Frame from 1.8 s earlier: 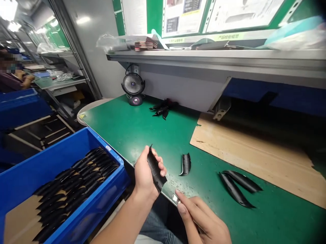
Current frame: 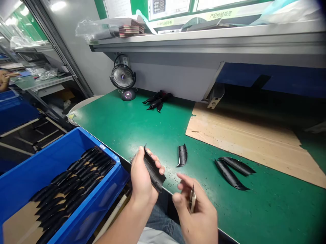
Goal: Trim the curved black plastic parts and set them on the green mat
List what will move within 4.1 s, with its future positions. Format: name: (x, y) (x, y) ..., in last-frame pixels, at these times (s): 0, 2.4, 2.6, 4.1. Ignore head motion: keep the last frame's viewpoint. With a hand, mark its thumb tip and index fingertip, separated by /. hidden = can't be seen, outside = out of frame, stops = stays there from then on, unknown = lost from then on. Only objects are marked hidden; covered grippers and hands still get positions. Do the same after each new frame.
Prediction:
curved black plastic part: (154, 171) hidden (177, 181) (181, 188)
white-handled craft knife: (193, 199) (206, 223) (195, 213) (186, 207)
right hand: (174, 192)/(177, 181) (208, 224)/(191, 201) (197, 216)/(188, 198) (189, 211)/(177, 198)

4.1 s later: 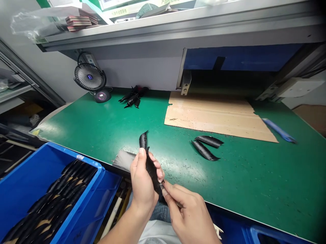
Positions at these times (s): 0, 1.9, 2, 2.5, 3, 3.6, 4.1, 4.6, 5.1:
curved black plastic part: (153, 175) (131, 140) (132, 140) (137, 140) stops
curved black plastic part: (205, 151) (205, 151) (198, 153) (179, 159) (148, 167) (149, 174) (150, 179) (153, 174) (189, 159)
white-handled craft knife: (165, 190) (207, 181) (229, 179) hidden hidden (169, 183) (168, 184) (173, 185) (209, 168)
left hand: (143, 148)/(151, 160) (133, 129)/(133, 133) unknown
right hand: (166, 193)/(157, 184) (204, 169)/(201, 173) (208, 162)/(204, 156) unknown

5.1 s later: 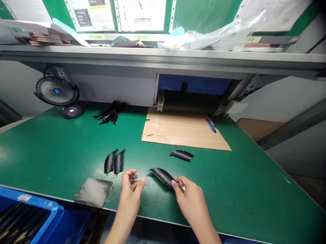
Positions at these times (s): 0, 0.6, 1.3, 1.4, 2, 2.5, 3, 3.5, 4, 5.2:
curved black plastic part: (110, 161) (110, 161) (110, 161) (110, 161) (110, 161) (110, 161) (110, 161) (111, 159) (139, 180) (113, 199)
curved black plastic part: (182, 155) (161, 171) (118, 207) (117, 208) (119, 208) (121, 203) (142, 189) (164, 180) stops
white-handled craft knife: (181, 184) (191, 177) (128, 223) (128, 223) (133, 218) (135, 217) (160, 210) (185, 196) (164, 203) (164, 203)
left hand: (143, 176)/(137, 174) (152, 171)/(144, 164) (97, 186)/(96, 209) (97, 188)/(96, 211) (98, 189)/(97, 214) (103, 183)/(102, 207) (132, 175)/(133, 177) (122, 174)/(115, 169) (112, 193)/(113, 196) (76, 151)/(77, 156)
right hand: (173, 183)/(171, 187) (171, 167)/(168, 170) (131, 220)/(126, 202) (131, 221)/(125, 205) (136, 215)/(127, 212) (147, 216)/(139, 198) (154, 198)/(153, 198) (191, 185)/(197, 171) unknown

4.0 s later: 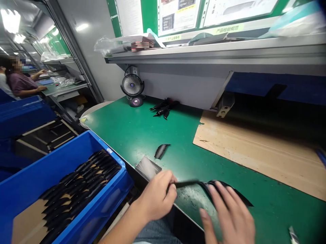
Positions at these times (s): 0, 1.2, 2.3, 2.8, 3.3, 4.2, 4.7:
curved black plastic part: (190, 183) (152, 179) (153, 173) (147, 162) (151, 171) (152, 170) (182, 170)
left hand: (171, 182)/(172, 185) (139, 134)/(138, 138) (136, 131)/(136, 136) (136, 131)/(137, 136) (135, 130)/(138, 135) (135, 130)/(138, 136) (164, 148)/(165, 149)

